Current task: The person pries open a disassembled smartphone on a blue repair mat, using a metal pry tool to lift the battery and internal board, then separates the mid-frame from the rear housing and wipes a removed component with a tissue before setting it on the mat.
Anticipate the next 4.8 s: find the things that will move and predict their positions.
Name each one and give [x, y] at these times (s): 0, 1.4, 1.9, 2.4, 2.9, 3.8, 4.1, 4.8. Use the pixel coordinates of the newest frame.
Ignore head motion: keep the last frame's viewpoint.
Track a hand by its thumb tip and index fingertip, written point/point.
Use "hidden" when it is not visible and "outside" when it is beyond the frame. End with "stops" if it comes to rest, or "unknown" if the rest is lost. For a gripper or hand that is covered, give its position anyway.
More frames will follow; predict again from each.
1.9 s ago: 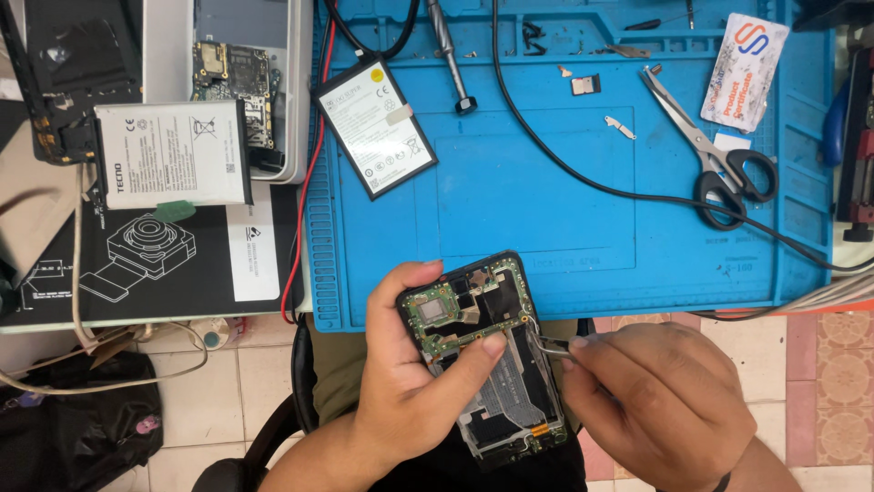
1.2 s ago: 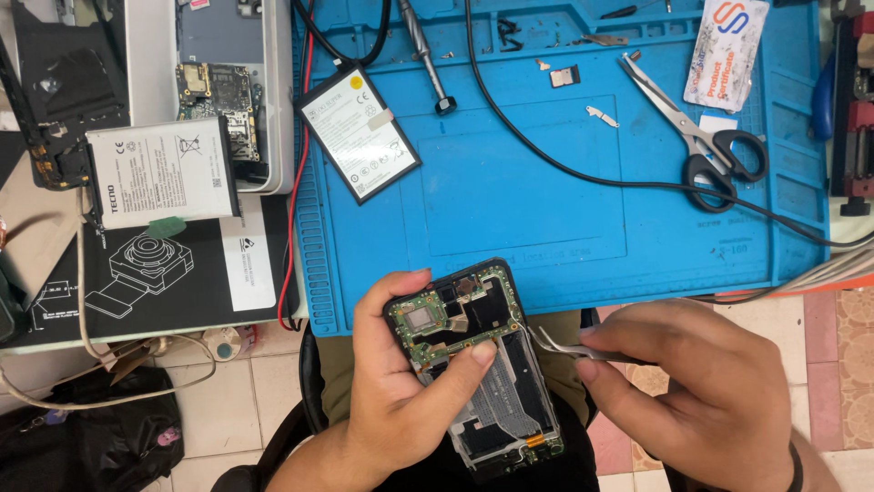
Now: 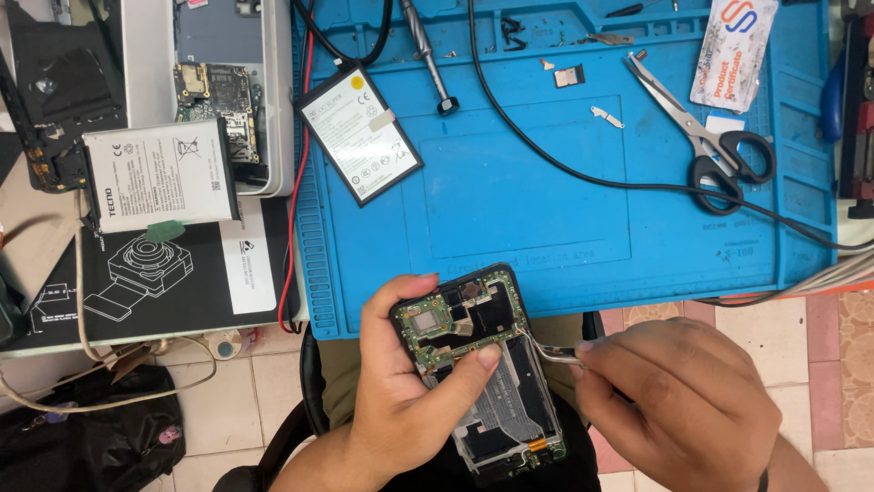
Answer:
opened smartphone with exposed circuit board: [481, 373] [514, 419] [516, 432] [500, 407] [467, 404] [412, 402] [422, 401] [453, 415]
curved metal tweezers: [579, 354] [615, 385] [615, 389] [610, 393] [587, 418] [527, 423] [547, 396] [581, 376]
left hand: [487, 357]/[432, 281] [520, 415]/[465, 385] [516, 427]/[463, 403] [510, 421]/[453, 315] [477, 409]/[419, 297] [416, 388]/[350, 285] [432, 390]/[367, 296] [465, 407]/[413, 305]
right hand: [580, 363]/[595, 351] [599, 382]/[634, 391] [597, 384]/[632, 402] [591, 386]/[630, 397] [577, 409]/[613, 418] [520, 415]/[553, 398] [560, 410]/[568, 376] [567, 397]/[593, 356]

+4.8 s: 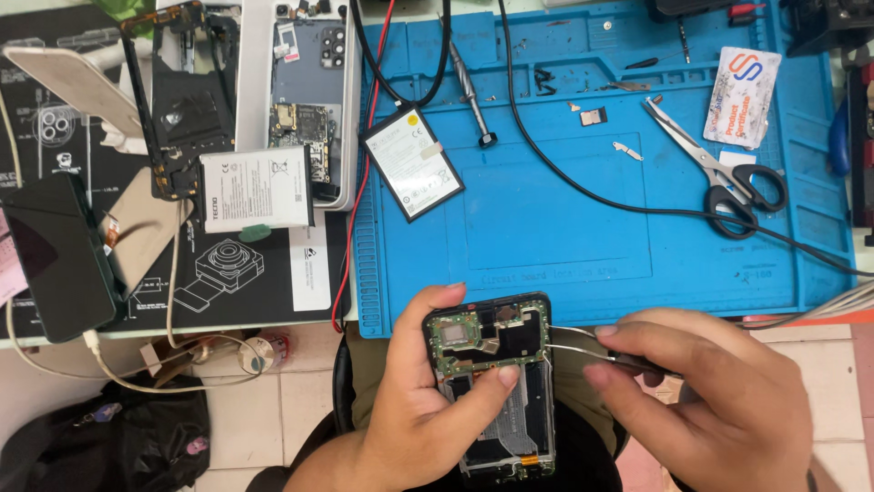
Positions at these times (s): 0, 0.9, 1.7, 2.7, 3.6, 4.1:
opened smartphone with exposed circuit board: [494, 385] [518, 401] [529, 407] [514, 408] [502, 402] [495, 399]
curved metal tweezers: [610, 354] [587, 356] [608, 368] [588, 395] [549, 395] [579, 381]
left hand: [505, 380]/[462, 289] [530, 396]/[499, 303] [537, 399]/[513, 301] [525, 388]/[502, 291] [519, 379]/[483, 286] [506, 369]/[463, 283]
right hand: [598, 375]/[621, 334] [609, 386]/[602, 348] [603, 389]/[598, 338] [591, 412]/[593, 374] [569, 414]/[553, 374] [590, 391]/[589, 364]

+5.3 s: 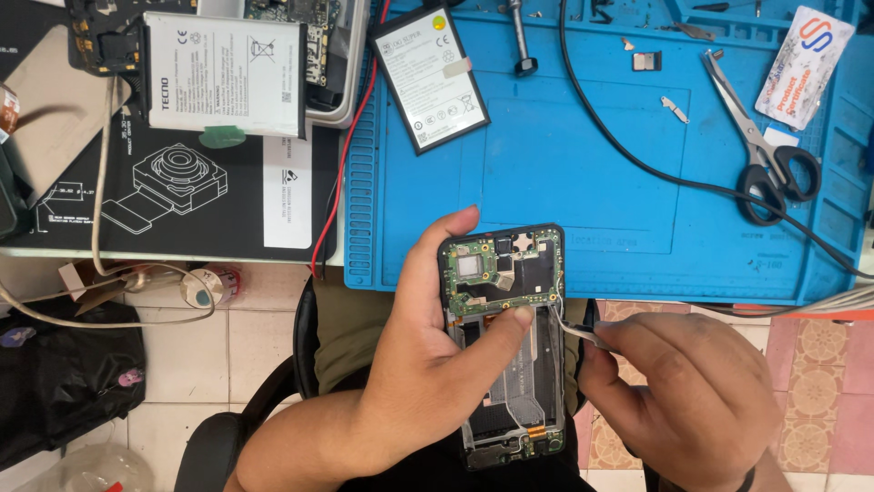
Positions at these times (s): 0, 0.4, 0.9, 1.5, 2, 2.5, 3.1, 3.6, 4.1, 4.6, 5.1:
opened smartphone with exposed circuit board: [505, 346] [506, 336] [503, 329] [505, 328] [512, 327] [512, 317] [539, 307] [548, 309] [550, 312] [542, 321] [534, 317]
curved metal tweezers: [595, 336] [594, 330] [591, 322] [589, 321] [598, 321] [608, 328] [578, 309] [562, 317] [564, 323] [549, 323] [539, 320]
left hand: [522, 317]/[479, 218] [527, 313]/[479, 211] [524, 306]/[479, 207] [523, 302]/[480, 205] [530, 299]/[489, 205] [529, 288]/[475, 190] [534, 306]/[456, 179] [534, 329]/[471, 188] [532, 329]/[477, 193] [526, 328]/[490, 203] [516, 326]/[482, 200]
right hand: [602, 333]/[615, 327] [597, 332]/[613, 331] [597, 320]/[616, 322] [593, 318]/[613, 321] [596, 316]/[619, 313] [591, 338]/[611, 308] [577, 326]/[599, 297] [564, 333]/[577, 302] [562, 332]/[582, 310] [558, 327]/[565, 314] [553, 340]/[555, 315]

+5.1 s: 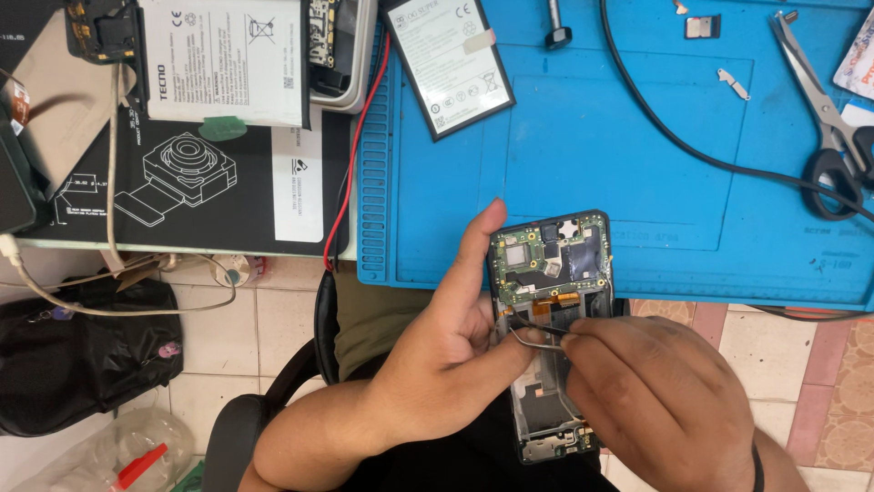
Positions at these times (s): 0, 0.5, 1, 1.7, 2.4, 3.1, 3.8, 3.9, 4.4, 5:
opened smartphone with exposed circuit board: [554, 336] [553, 333] [553, 330] [552, 326] [557, 348] [553, 340] [547, 317] [545, 316] [543, 324] [541, 328]
curved metal tweezers: [560, 339] [557, 334] [560, 335] [565, 341] [595, 336] [593, 333] [588, 332] [580, 330] [566, 334] [562, 333]
left hand: [534, 345]/[499, 204] [531, 339]/[500, 204] [531, 334]/[500, 203] [535, 338]/[507, 202] [536, 343]/[485, 201] [533, 340]/[490, 205] [531, 327]/[490, 201] [528, 326]/[486, 200] [523, 325]/[477, 201] [517, 310]/[472, 196]
right hand: [575, 360]/[578, 337] [571, 354]/[574, 333] [572, 358]/[574, 332] [584, 365]/[583, 330] [598, 353]/[615, 323] [597, 346]/[611, 315] [593, 337]/[607, 312] [588, 333]/[600, 315] [576, 349]/[587, 331] [575, 351]/[582, 331]

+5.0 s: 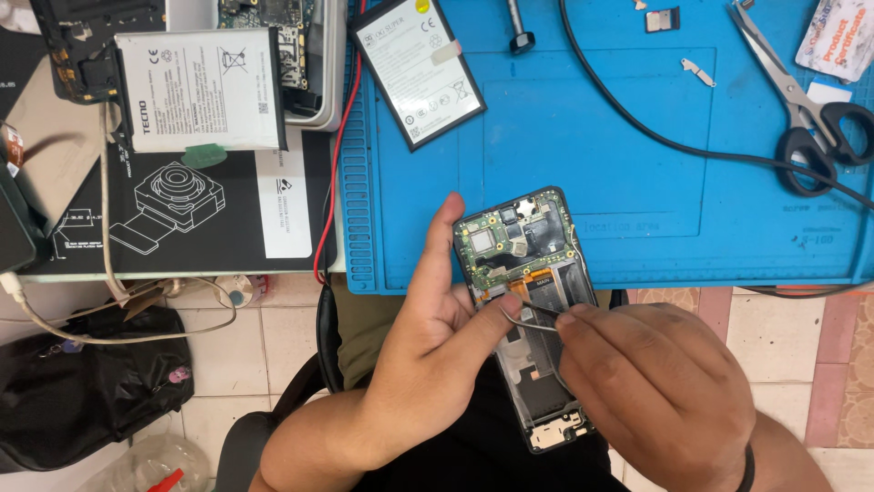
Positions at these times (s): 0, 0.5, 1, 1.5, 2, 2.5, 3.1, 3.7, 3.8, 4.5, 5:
opened smartphone with exposed circuit board: [534, 318] [527, 317] [522, 302] [513, 295] [525, 312] [519, 324] [514, 332] [522, 300] [513, 281] [521, 253] [525, 254]
curved metal tweezers: [553, 321] [553, 321] [621, 289] [630, 291] [613, 291] [610, 295] [609, 287] [633, 306] [637, 306] [629, 251] [621, 240]
left hand: [508, 303]/[458, 197] [498, 302]/[449, 198] [489, 295]/[436, 188] [492, 304]/[450, 196] [485, 285]/[442, 190] [475, 286]/[431, 194] [469, 280]/[431, 193] [487, 294]/[422, 186] [474, 274]/[408, 177] [492, 274]/[426, 180] [497, 273]/[415, 176]
right hand: [568, 338]/[571, 317] [572, 344]/[569, 316] [627, 302]/[637, 273] [624, 308]/[636, 276] [624, 295]/[637, 276] [622, 301]/[636, 283] [622, 304]/[633, 279] [637, 323]/[656, 293] [641, 322]/[671, 298] [632, 271]/[652, 238] [619, 261]/[644, 219]

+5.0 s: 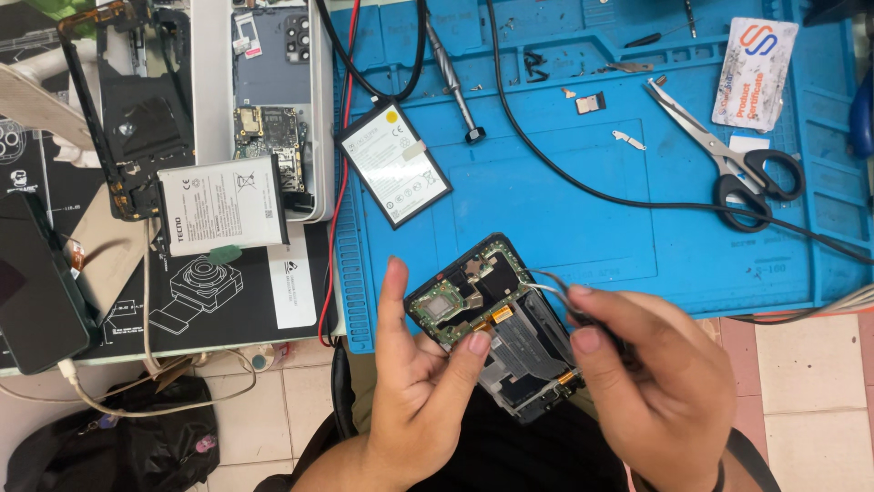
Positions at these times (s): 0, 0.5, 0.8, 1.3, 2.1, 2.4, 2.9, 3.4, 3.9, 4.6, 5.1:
opened smartphone with exposed circuit board: [498, 327] [492, 333] [496, 344] [517, 358] [527, 368] [533, 368] [539, 371] [543, 375] [540, 376] [538, 376] [518, 362]
curved metal tweezers: [576, 310] [602, 245] [596, 223] [609, 228] stops
left hand: [474, 346]/[397, 266] [466, 350]/[393, 258] [476, 351]/[419, 265] [509, 384]/[445, 280] [519, 394]/[443, 285] [524, 394]/[457, 287] [531, 396]/[458, 280] [534, 410]/[477, 297] [534, 403]/[473, 284] [528, 392]/[456, 275] [512, 364]/[521, 317]
right hand: [577, 329]/[589, 293] [588, 255]/[594, 229] [598, 239]/[601, 218] [544, 356]/[568, 270] [555, 362]/[580, 273] [559, 364]/[587, 278] [565, 359]/[587, 276] [568, 386]/[595, 308] [567, 382]/[611, 285] [559, 375]/[569, 353] [536, 352]/[563, 315]

